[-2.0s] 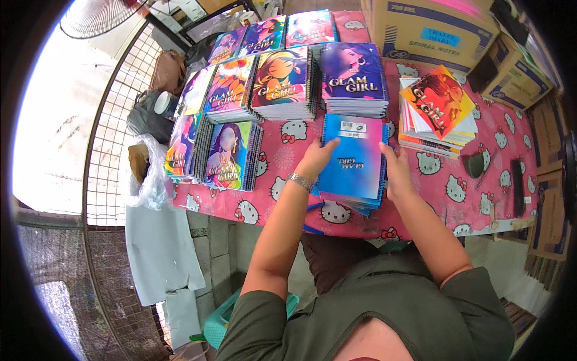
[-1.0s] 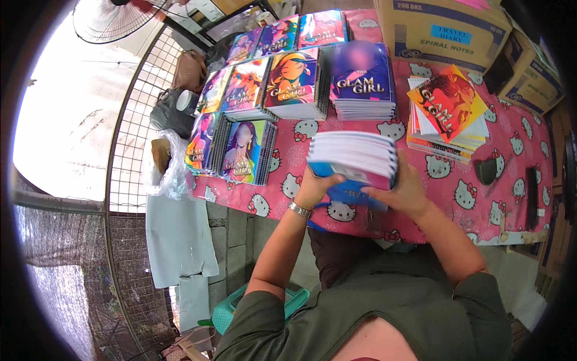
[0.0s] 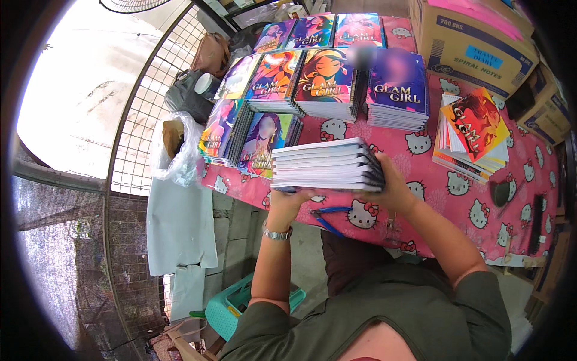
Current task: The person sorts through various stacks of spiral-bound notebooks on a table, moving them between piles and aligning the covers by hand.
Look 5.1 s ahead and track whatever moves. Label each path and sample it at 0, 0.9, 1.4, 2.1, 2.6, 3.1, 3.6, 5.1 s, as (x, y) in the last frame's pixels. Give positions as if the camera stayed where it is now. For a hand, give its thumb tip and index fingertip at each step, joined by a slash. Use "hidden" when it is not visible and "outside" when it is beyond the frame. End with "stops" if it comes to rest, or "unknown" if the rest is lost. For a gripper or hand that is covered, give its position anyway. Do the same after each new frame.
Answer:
stack of bound spiral notebooks with blue backs: (326, 166) (271, 129) (270, 135) stops
stack of unbound orange notebooks: (472, 141) (472, 141) (472, 141) (461, 146) (455, 174) (460, 157) (443, 201) (437, 210)
notebook with orange front and blue back: (475, 124) (475, 124) (475, 124) (460, 129) (455, 162) (459, 141) (443, 194) (471, 202)
left hand: (314, 194)/(299, 164) (247, 119)/(243, 122) (439, 133)/(430, 125) (438, 133)/(438, 133) (429, 173)/(428, 167) (435, 147)/(434, 146) (417, 208)/(414, 186) (441, 184)/(440, 141)
right hand: (359, 196)/(370, 157) (255, 140)/(285, 145) (510, 111)/(516, 110) (485, 146)/(477, 145) (479, 185)/(476, 171) (486, 158)/(483, 152) (470, 220)/(473, 205) (499, 210)/(498, 188)

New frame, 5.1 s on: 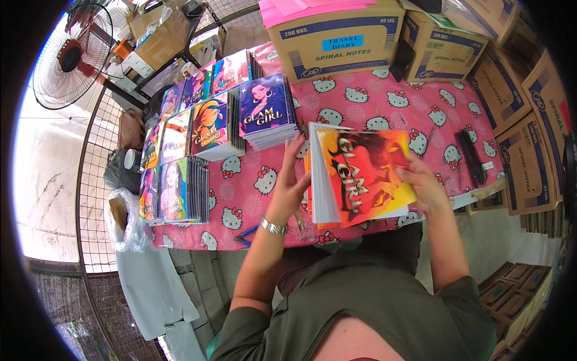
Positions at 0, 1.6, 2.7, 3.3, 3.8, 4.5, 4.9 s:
notebook with orange front and blue back: (362, 175) (328, 150) (367, 183) (361, 184) (392, 181) (391, 153) (359, 194)
left hand: (314, 175)/(301, 140) (309, 138)/(315, 117) (317, 169)/(323, 176) (327, 175)/(317, 165) (319, 193)/(318, 171) (310, 187)/(309, 173) (255, 237)/(247, 230)
right hand: (393, 169)/(387, 150) (340, 205)/(339, 192) (408, 170)/(404, 174) (387, 173)/(383, 178) (419, 174)/(410, 175) (392, 130)/(362, 119) (335, 178)/(328, 177)

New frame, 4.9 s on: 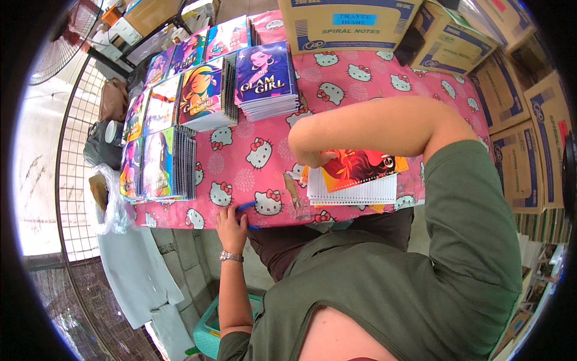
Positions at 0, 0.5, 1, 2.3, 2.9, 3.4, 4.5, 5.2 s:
notebook with orange front and blue back: (358, 173) (379, 153) (359, 161) (363, 133) (334, 138) (330, 139) (356, 141) (353, 146)
blue-handled pliers: (243, 213) (367, 201) (420, 169) (429, 181) stops
black spiral binding coil: hidden (426, 142) (426, 142) (396, 140) (397, 150) (398, 160) (421, 160) (418, 177)
left hand: (243, 215)/(235, 207) (346, 194)/(346, 188) (327, 203)/(349, 177) (352, 130)/(358, 116) (370, 150)/(376, 136) (357, 149)/(366, 135) (380, 153)/(390, 143) (391, 162)/(401, 151)
right hand: (335, 155)/(325, 153) (385, 204)/(383, 182) (406, 185)/(416, 180) (381, 139)/(393, 122) (380, 174)/(416, 138) (385, 160)/(389, 143) (412, 155)/(404, 142) (409, 177)/(407, 155)

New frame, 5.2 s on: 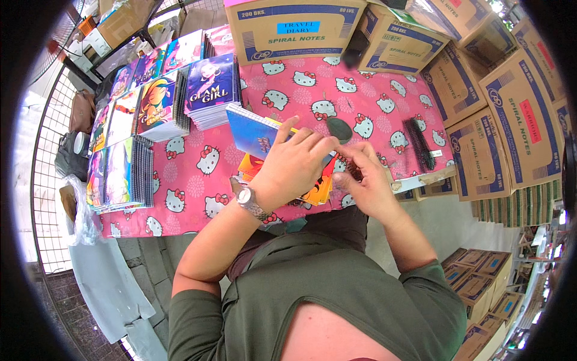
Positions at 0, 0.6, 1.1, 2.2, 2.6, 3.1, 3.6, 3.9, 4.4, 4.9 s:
notebook with orange front and blue back: (276, 143) (285, 142) (286, 148) (288, 154) (291, 157) (296, 165) (297, 160) (299, 164) (303, 162) (307, 156)
dark green rubber pad: (339, 129) (340, 129) (335, 130) (333, 166) (339, 158) (335, 144) (318, 134) (307, 129) (314, 125) (315, 126)
black spiral binding coil: (354, 170) (355, 185) (362, 194) (356, 219) (363, 210) (357, 210) (342, 179) (333, 178) (315, 169) (319, 145)
left hand: (321, 157)/(330, 145) (322, 171)/(327, 161) (316, 179)/(308, 155) (323, 185)/(318, 158) (309, 168)/(298, 148) (296, 160)/(297, 143) (288, 150)/(271, 129) (288, 152)/(276, 135) (291, 147)/(280, 127) (288, 138)/(275, 123)
right hand: (342, 170)/(337, 149) (332, 123)/(334, 103) (335, 144)/(343, 133) (348, 183)/(325, 161) (347, 173)/(321, 150) (337, 162)/(312, 141) (335, 142)/(302, 131) (320, 138)/(293, 129) (342, 122)/(303, 122) (306, 132)/(296, 126)

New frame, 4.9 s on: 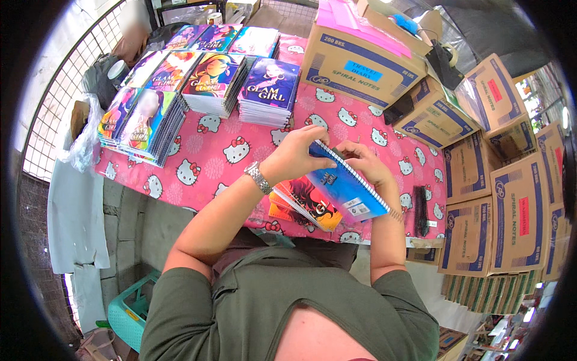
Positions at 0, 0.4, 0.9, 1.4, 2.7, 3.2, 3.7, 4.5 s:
notebook with orange front and blue back: (346, 184) (333, 156) (334, 160) (331, 158) (342, 163) (213, 163) (219, 163) (219, 163)
notebook with orange front and blue back: (310, 198) (310, 198) (310, 198) (310, 198) (310, 198) (310, 198) (317, 182) (331, 166)
blue-handled pliers: (373, 215) (372, 214) (348, 214) (342, 181) (317, 211) (373, 212) stops
dark green rubber pad: (352, 162) (365, 168) stops
black spiral binding coil: (359, 180) (336, 130) (337, 149) (339, 135) (347, 156) (192, 157) (198, 160) (198, 160)
black spiral binding coil: hidden hidden hidden hidden hidden (404, 218) (400, 202) (375, 206)
left hand: (330, 163)/(325, 146) (316, 155)/(307, 153) (307, 167)/(306, 160) (308, 149)/(303, 149) (296, 174)/(307, 160) (182, 182)/(179, 176) (303, 224)/(314, 218) (348, 197)/(353, 186)
right hand: (342, 164)/(333, 155) (365, 210)/(385, 209) (338, 221)/(351, 194) (337, 183)/(348, 153) (319, 211)/(312, 187) (377, 203)/(385, 196) (400, 202)/(401, 193) (369, 203)/(367, 190)

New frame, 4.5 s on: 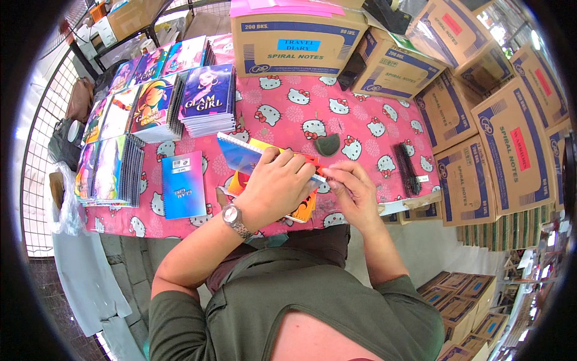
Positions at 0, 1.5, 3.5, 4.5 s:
notebook with orange front and blue back: (263, 162) (258, 167) (292, 180) (295, 176)
dark green rubber pad: (327, 144) (329, 149) (317, 153) (302, 139)
black spiral binding coil: (340, 185) (353, 218) (349, 199) (319, 170)
left hand: (306, 184)/(308, 171) (294, 189)/(285, 172) (268, 165)/(268, 148) (271, 158)/(265, 139)
right hand: (332, 184)/(325, 171) (330, 161)/(314, 144) (333, 158)/(297, 148) (294, 147)/(284, 140)

